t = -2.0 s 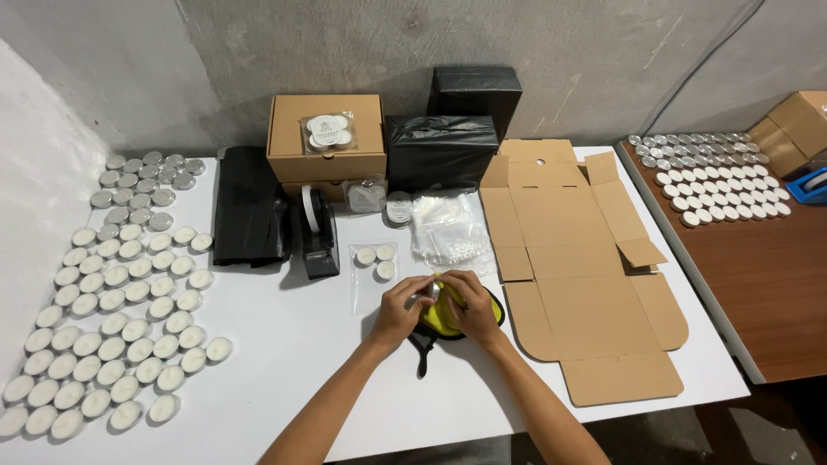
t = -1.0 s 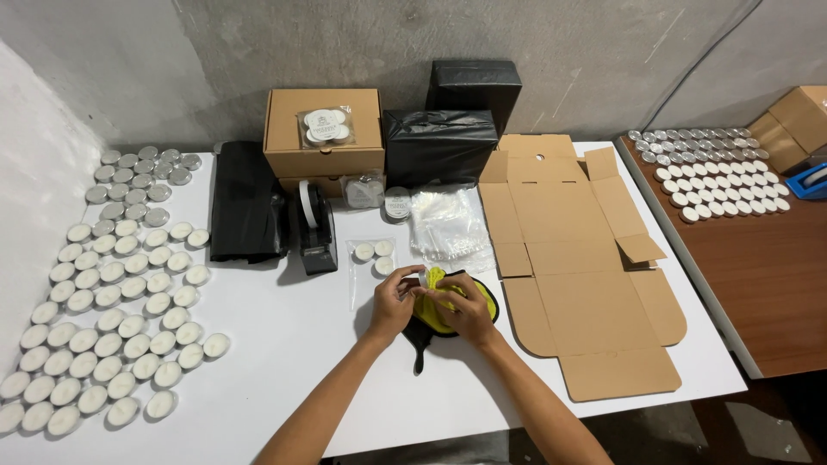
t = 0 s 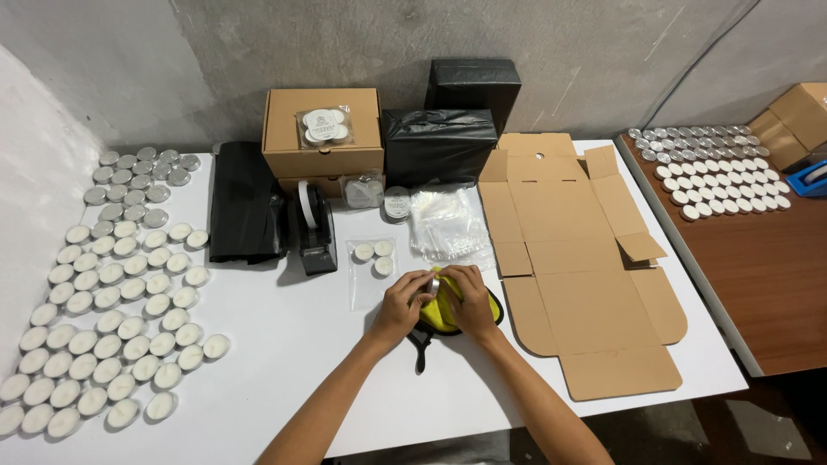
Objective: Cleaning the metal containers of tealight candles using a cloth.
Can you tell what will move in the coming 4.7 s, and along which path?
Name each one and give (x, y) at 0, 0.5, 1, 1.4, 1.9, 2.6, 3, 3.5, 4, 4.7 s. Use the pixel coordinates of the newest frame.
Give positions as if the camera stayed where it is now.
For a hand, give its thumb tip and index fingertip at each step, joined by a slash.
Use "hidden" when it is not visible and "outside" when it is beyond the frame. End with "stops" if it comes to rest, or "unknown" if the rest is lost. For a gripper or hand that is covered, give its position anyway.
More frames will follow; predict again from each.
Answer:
right hand: (445, 279)/(439, 273) (436, 288)/(427, 287) (437, 283)/(435, 270) (445, 277)/(442, 274) (441, 280)/(438, 275) (430, 290)/(426, 288) (435, 286)/(436, 276) (444, 283)/(440, 274) (444, 281)/(439, 276) (435, 282)/(434, 276)

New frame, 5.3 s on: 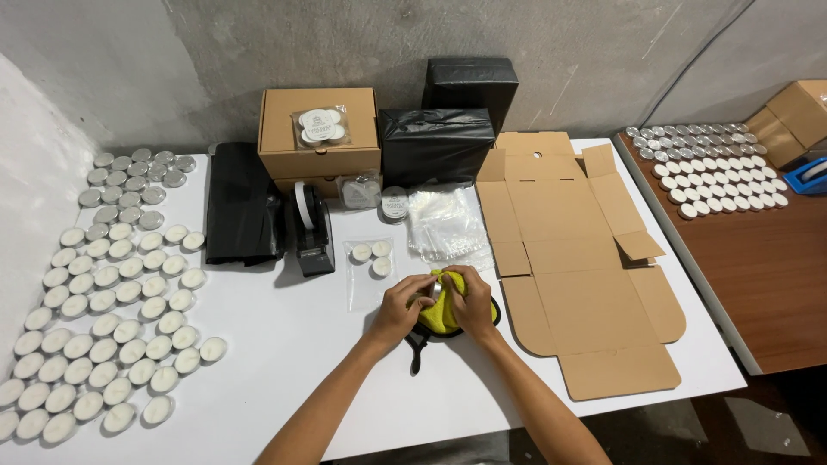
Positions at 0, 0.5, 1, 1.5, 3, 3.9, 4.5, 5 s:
tealight candle in metal cup: (435, 289) (428, 283) (420, 277) (431, 287) (432, 286) (432, 289) (424, 280) (427, 280)
left hand: (433, 295)/(438, 276) (427, 289)/(431, 272) (421, 281)/(419, 266) (431, 291)/(435, 274) (430, 291)/(433, 274) (429, 292)/(434, 275) (426, 286)/(424, 270) (425, 285)/(426, 270)
right hand: (446, 273)/(444, 272) (441, 279)/(436, 271) (431, 291)/(431, 287) (446, 278)/(447, 273) (443, 280)/(447, 273) (446, 279)/(434, 276) (436, 293)/(441, 270) (435, 284)/(437, 280)

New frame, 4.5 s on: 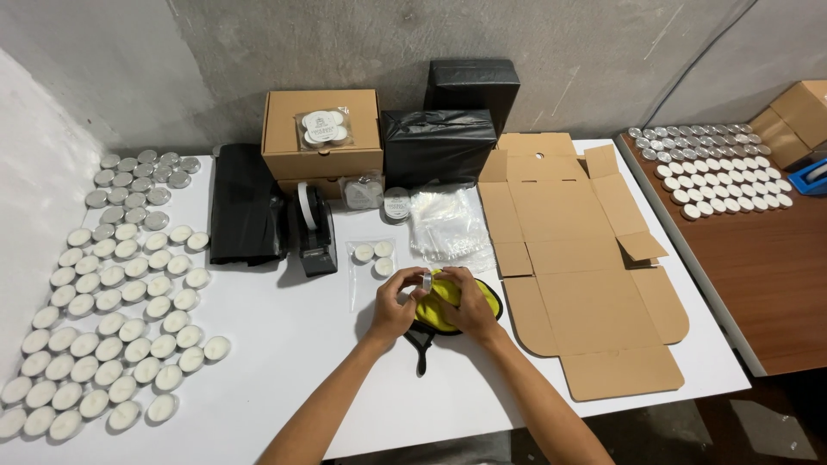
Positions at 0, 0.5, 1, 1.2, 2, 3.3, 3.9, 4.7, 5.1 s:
right hand: (438, 293)/(443, 270) (437, 284)/(438, 280) (440, 283)/(431, 273) (446, 282)/(430, 275) (445, 278)/(438, 276) (441, 279)/(438, 275) (443, 281)/(439, 279) (447, 283)/(435, 282) (430, 295)/(428, 296)

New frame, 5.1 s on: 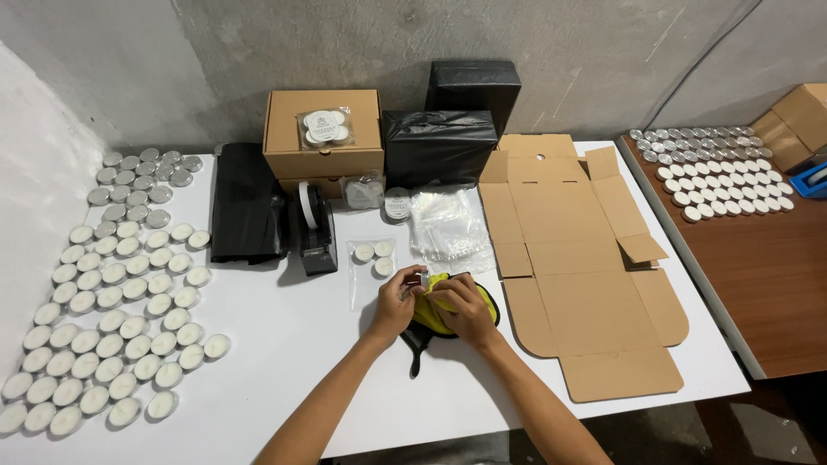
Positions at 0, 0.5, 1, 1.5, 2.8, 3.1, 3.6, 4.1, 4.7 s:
left hand: (423, 284)/(426, 268) (433, 289)/(432, 273) (428, 288)/(428, 274) (427, 287)/(430, 272) (433, 294)/(436, 278) (434, 295)/(437, 277) (436, 295)/(435, 271) (427, 285)/(426, 270) (432, 291)/(435, 275)
right hand: (431, 294)/(429, 295) (442, 279)/(443, 277) (439, 286)/(434, 282) (434, 288)/(429, 288) (445, 275)/(441, 274) (447, 278)/(436, 278) (449, 279)/(435, 274) (447, 295)/(441, 270) (446, 280)/(448, 279)

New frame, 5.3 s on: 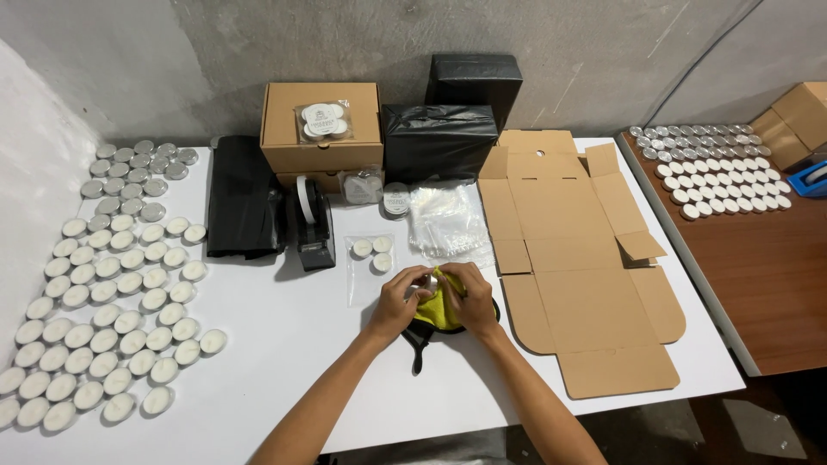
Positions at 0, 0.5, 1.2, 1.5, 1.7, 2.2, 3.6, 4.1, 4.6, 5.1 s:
tealight candle in metal cup: (432, 282) (432, 283) (427, 278) (430, 280) (433, 282) (431, 284) (427, 281) (424, 279) (429, 283) (407, 265)
left hand: (428, 287)/(432, 270) (429, 289)/(433, 271) (424, 281)/(432, 268) (429, 285)/(433, 270) (431, 288)/(435, 268) (426, 287)/(436, 265) (428, 288)/(433, 269) (425, 284)/(429, 269) (426, 286)/(434, 270) (412, 274)/(408, 248)
right hand: (441, 275)/(438, 269) (441, 275)/(436, 274) (437, 285)/(440, 275) (440, 286)/(436, 269) (445, 282)/(440, 269) (441, 285)/(431, 285) (438, 282)/(434, 278) (434, 286)/(433, 283) (440, 276)/(437, 276) (421, 305)/(429, 274)

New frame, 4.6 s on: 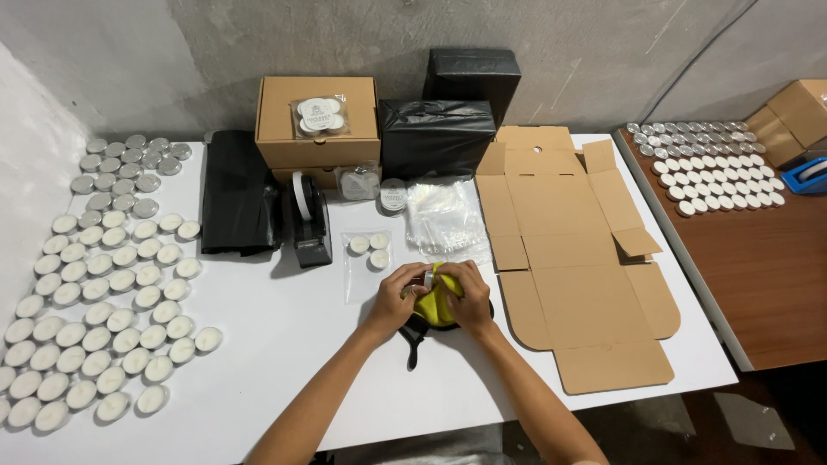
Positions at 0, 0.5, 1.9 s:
yellow cloth with black trim: (441, 297) (436, 291) (500, 297)
tealight candle in metal cup: (428, 279) (406, 262) (383, 270)
left hand: (425, 282)/(433, 267) (411, 271)/(407, 245) (396, 293)/(391, 263)
right hand: (439, 272)/(436, 272) (420, 301)/(428, 270) (399, 291)/(399, 266)

